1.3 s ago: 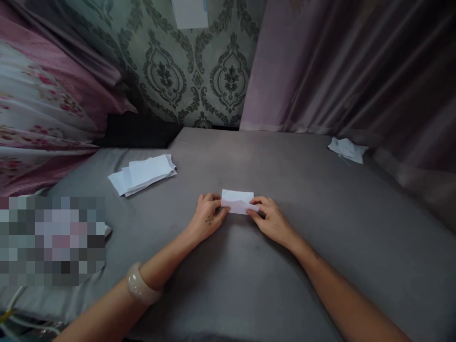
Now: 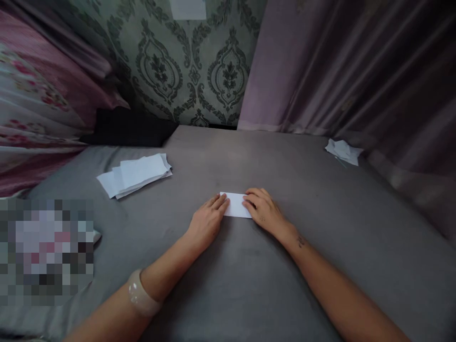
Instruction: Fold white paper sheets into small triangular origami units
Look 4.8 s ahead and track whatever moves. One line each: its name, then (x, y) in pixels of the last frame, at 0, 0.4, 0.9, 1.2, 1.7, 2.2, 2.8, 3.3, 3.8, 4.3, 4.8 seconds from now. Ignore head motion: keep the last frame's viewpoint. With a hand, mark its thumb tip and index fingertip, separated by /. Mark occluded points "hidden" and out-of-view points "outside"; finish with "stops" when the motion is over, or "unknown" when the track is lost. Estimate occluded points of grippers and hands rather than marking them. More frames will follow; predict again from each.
white paper sheet: (237, 205) (236, 208) (236, 218) (235, 219) (234, 215) (235, 201) (234, 205) (235, 200) stops
left hand: (217, 213)/(229, 202) (216, 214)/(229, 204) (218, 215)/(229, 210) (218, 217)/(229, 214) (216, 215)/(229, 209) (223, 210)/(232, 206) (225, 211)/(231, 210) (226, 201)/(225, 206) (226, 200)/(221, 207) (229, 218)/(235, 208) (223, 203)/(222, 203)
right hand: (245, 202)/(242, 201) (244, 200)/(246, 200) (245, 212)/(248, 213) (247, 215)/(248, 214) (244, 216)/(250, 225) (242, 204)/(249, 216) (244, 213)/(236, 210) (244, 200)/(244, 206) (242, 199)/(247, 207) (238, 215)/(228, 203) (239, 205)/(241, 208)

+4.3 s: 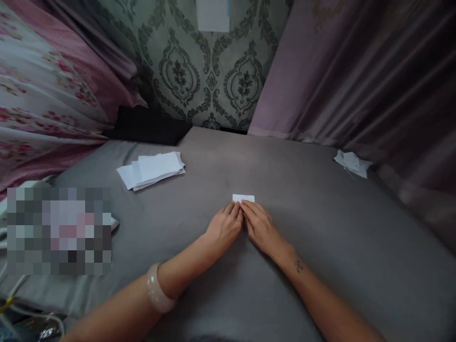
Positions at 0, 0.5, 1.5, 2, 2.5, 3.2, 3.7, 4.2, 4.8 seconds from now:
white paper sheet: (244, 200) (242, 202) (239, 196) (233, 201) (231, 197) (231, 198) (232, 198) stops
left hand: (239, 218)/(244, 209) (233, 203)/(233, 203) (236, 198)/(232, 193) (224, 202)/(223, 187) (229, 211)/(229, 210) (228, 205)/(226, 208) (226, 205)/(224, 202) (228, 205)/(230, 185) (236, 214)/(234, 200)
right hand: (248, 216)/(238, 204) (249, 207)/(250, 210) (250, 209)/(242, 210) (245, 214)/(235, 213) (244, 207)/(239, 208) (243, 202)/(244, 207) (243, 204)/(246, 208) (243, 211)/(231, 208) (247, 206)/(237, 200)

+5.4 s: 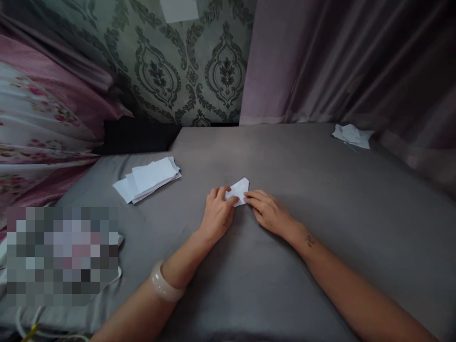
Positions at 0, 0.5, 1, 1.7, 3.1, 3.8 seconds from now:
left hand: (231, 205)/(240, 200) (238, 196)/(237, 198) (237, 196)/(235, 191) (234, 193)/(231, 189) (230, 190)/(232, 187) (243, 206)/(245, 207)
right hand: (254, 206)/(241, 202) (258, 208)/(243, 207) (258, 208)/(241, 202) (244, 200)/(242, 203) (247, 200)/(246, 201) (252, 191)/(247, 185)

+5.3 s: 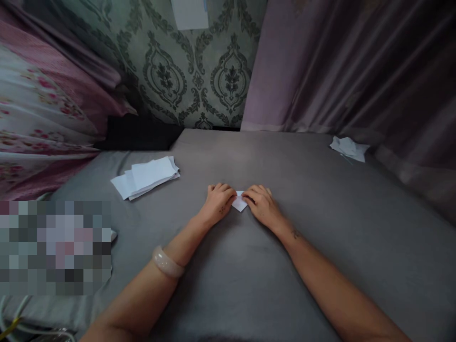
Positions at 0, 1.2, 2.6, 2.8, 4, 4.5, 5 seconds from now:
left hand: (236, 197)/(236, 197) (231, 194)/(231, 196) (231, 201)/(229, 204) (229, 200)/(228, 203) (238, 208)/(242, 204) (233, 215)/(238, 210) (232, 209)/(228, 214)
right hand: (244, 198)/(241, 197) (247, 198)/(246, 192) (252, 201)/(250, 205) (252, 198)/(251, 203) (256, 198)/(249, 196) (242, 216)/(235, 202) (247, 202)/(247, 207)

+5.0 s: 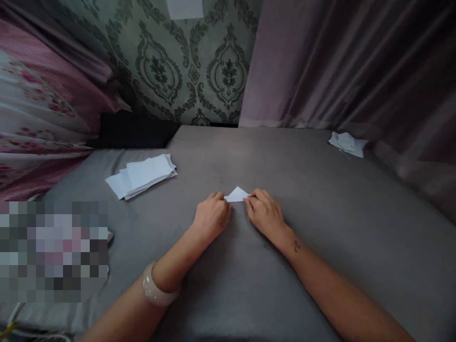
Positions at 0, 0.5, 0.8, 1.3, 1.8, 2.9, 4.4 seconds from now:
white paper sheet: (237, 196) (239, 195) (241, 198) (250, 194) (247, 199) (235, 198) (237, 202)
left hand: (231, 207)/(226, 212) (232, 200)/(228, 198) (233, 202)/(231, 202) (237, 207)/(240, 206) (239, 193)/(238, 187) (233, 190)/(237, 185) (240, 195)/(244, 187)
right hand: (246, 200)/(246, 204) (247, 199)/(245, 193) (247, 200)/(246, 195) (255, 184)/(247, 191) (246, 193)/(244, 194) (244, 200)/(233, 184) (242, 195)/(235, 195)

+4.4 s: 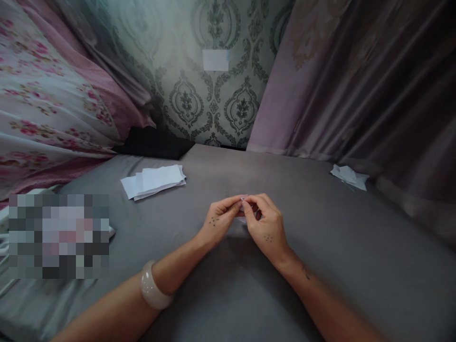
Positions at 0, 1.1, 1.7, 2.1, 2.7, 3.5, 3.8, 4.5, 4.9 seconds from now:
white paper sheet: (242, 211) (240, 213) (240, 220) (242, 222) (240, 225) (233, 224) (238, 224) (254, 229) (247, 196)
left hand: (246, 204)/(250, 198) (237, 197)/(242, 196) (240, 200)/(242, 198) (240, 202)/(240, 204) (238, 203)/(238, 206) (239, 203)/(236, 205) (242, 203)/(240, 205) (241, 214)/(253, 206) (242, 209)/(243, 212)
right hand: (248, 204)/(241, 203) (242, 204)/(243, 205) (239, 205)/(238, 204) (240, 204)/(243, 204) (243, 208)/(236, 206) (244, 211)/(235, 207) (241, 204)/(236, 208) (249, 210)/(251, 212) (263, 191)/(251, 207)

